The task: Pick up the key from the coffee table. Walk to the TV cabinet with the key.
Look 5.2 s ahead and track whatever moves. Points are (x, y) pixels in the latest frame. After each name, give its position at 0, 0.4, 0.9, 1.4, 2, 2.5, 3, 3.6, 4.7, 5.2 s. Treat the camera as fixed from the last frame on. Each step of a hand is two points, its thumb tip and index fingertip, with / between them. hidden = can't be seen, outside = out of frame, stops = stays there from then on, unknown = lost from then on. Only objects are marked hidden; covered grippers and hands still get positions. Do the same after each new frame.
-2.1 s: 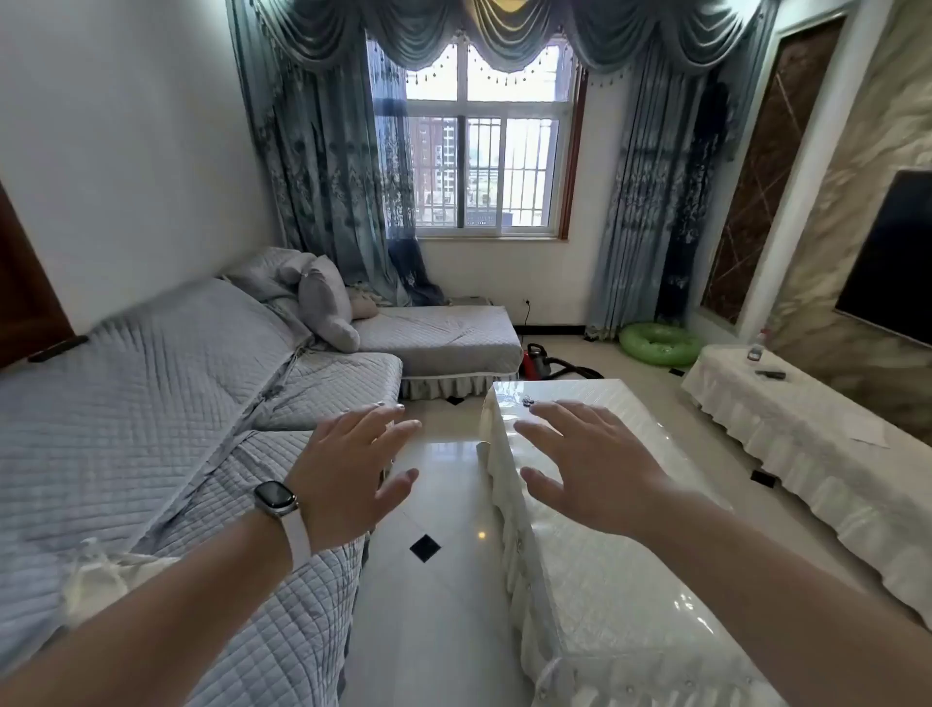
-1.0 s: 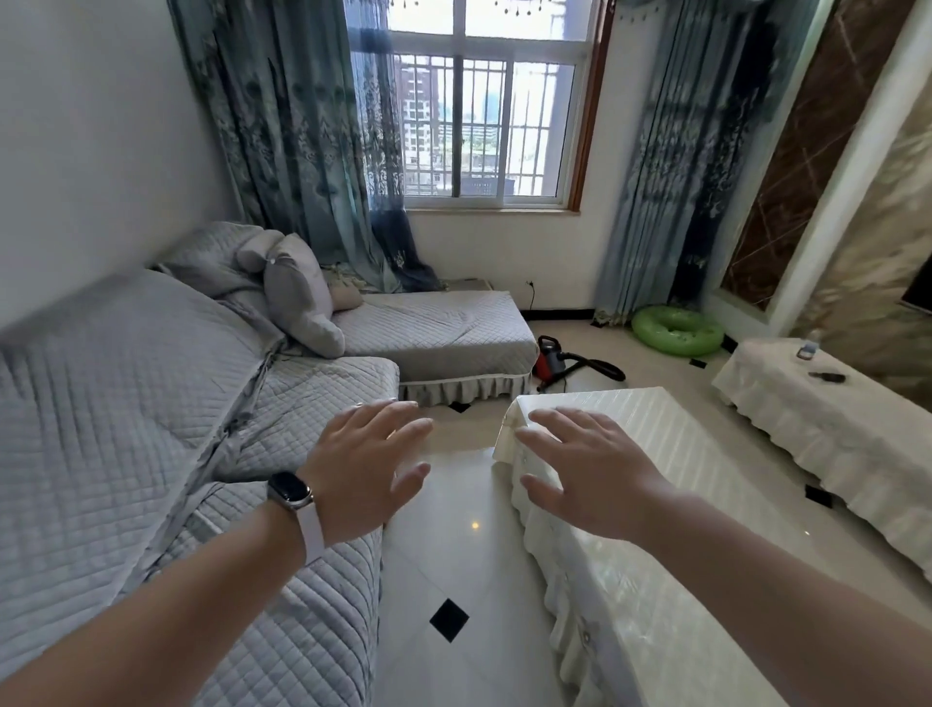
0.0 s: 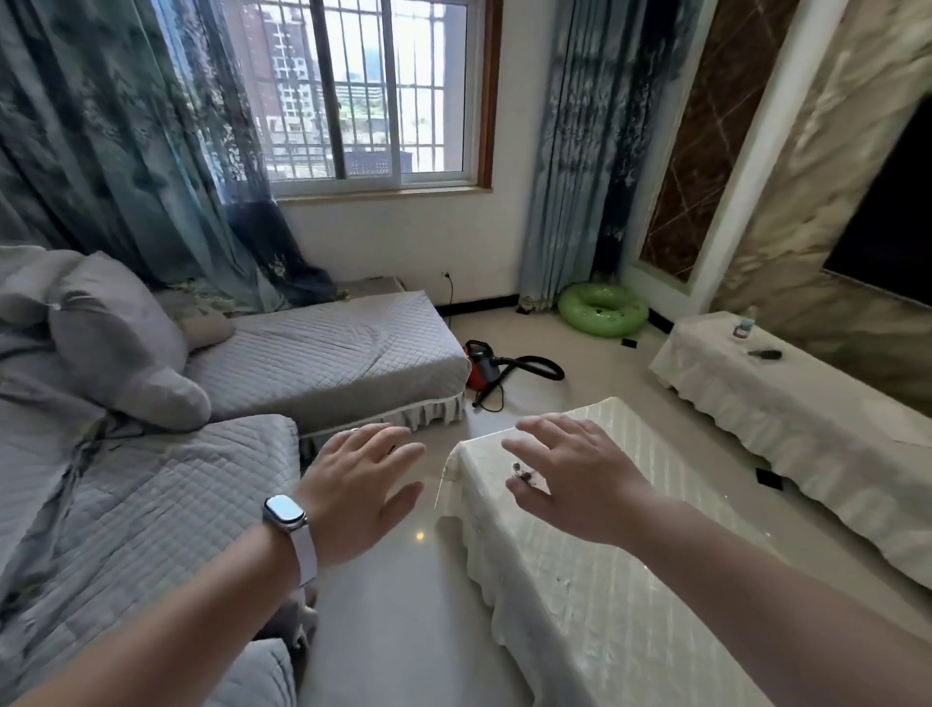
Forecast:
bunch of keys with black heads: (523, 474) (523, 474) (523, 474) (523, 474) (523, 474) (529, 477) (527, 481) (527, 461) (582, 360) (619, 420)
single key with white tag: hidden hidden hidden hidden (581, 475) (581, 475) (577, 486) (572, 480) (601, 352) (645, 433)
left hand: (417, 487)/(417, 456) (399, 386)/(407, 372) (469, 354)/(476, 346) (539, 342)/(542, 339) (541, 433)/(543, 435) (529, 480)/(529, 471) (530, 480)/(528, 471) (532, 462)/(527, 462) (596, 356)/(600, 356) (647, 418)/(650, 421)
right hand: (514, 483)/(514, 449) (467, 393)/(476, 370) (522, 369)/(532, 354) (573, 363)/(579, 357) (578, 456)/(585, 461) (580, 488)/(592, 483) (579, 491)/(585, 492) (568, 490)/(570, 488) (600, 369)/(601, 365) (647, 458)/(646, 450)

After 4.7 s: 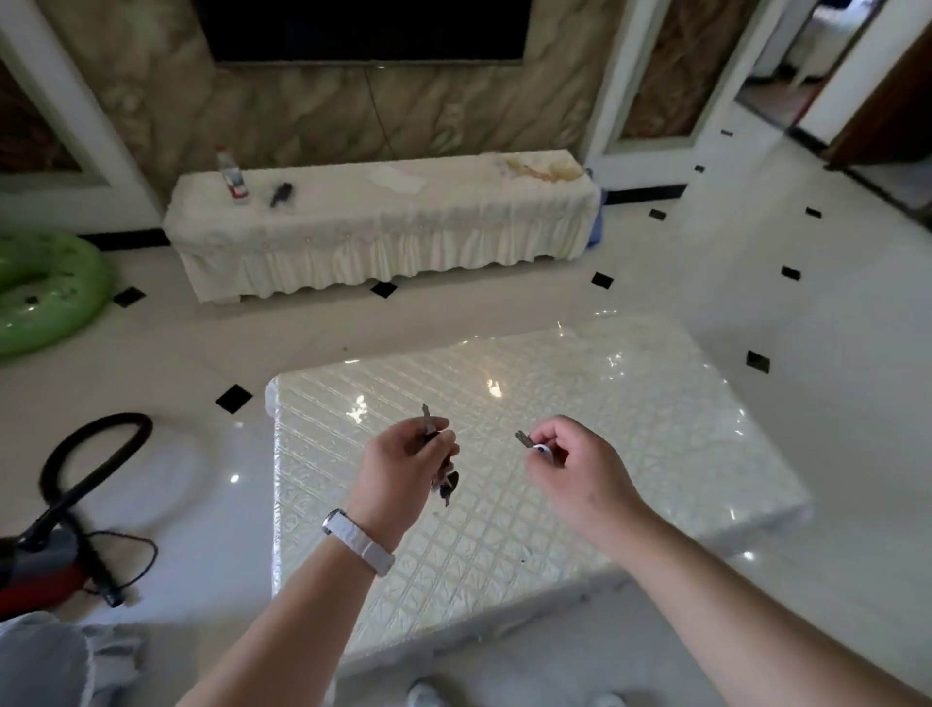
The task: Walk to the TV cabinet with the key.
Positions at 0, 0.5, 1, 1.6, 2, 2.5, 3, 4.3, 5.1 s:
bunch of keys with black heads: (441, 464) (751, 502) outside outside outside outside outside (861, 99) (739, 69)
single key with white tag: (537, 448) outside outside outside outside outside outside (904, 80) (771, 52)
left hand: (445, 436)/(447, 429) (763, 460)/(768, 458) outside outside outside outside outside (856, 82)/(857, 85) (733, 56)/(734, 56)
right hand: (534, 456)/(524, 450) (879, 509)/(880, 506) outside outside outside outside outside (887, 86)/(888, 85) (758, 59)/(759, 58)

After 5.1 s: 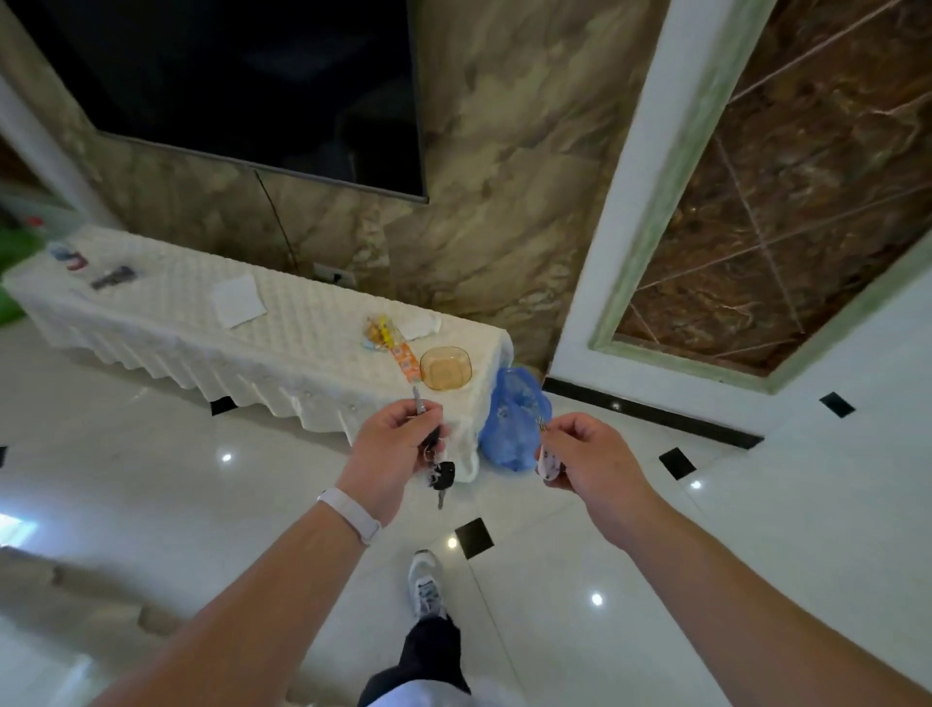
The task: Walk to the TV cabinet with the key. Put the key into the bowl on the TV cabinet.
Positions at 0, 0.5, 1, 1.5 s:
bunch of keys with black heads: (434, 455) (404, 309) (417, 284) (433, 287)
single key with white tag: (548, 455) (485, 320) (476, 284) (476, 294)
left hand: (438, 414)/(444, 414) (413, 285)/(415, 285) (420, 264)/(423, 267) (434, 277)/(437, 278)
right hand: (545, 438)/(539, 442) (485, 306)/(480, 311) (476, 272)/(472, 274) (476, 289)/(472, 289)

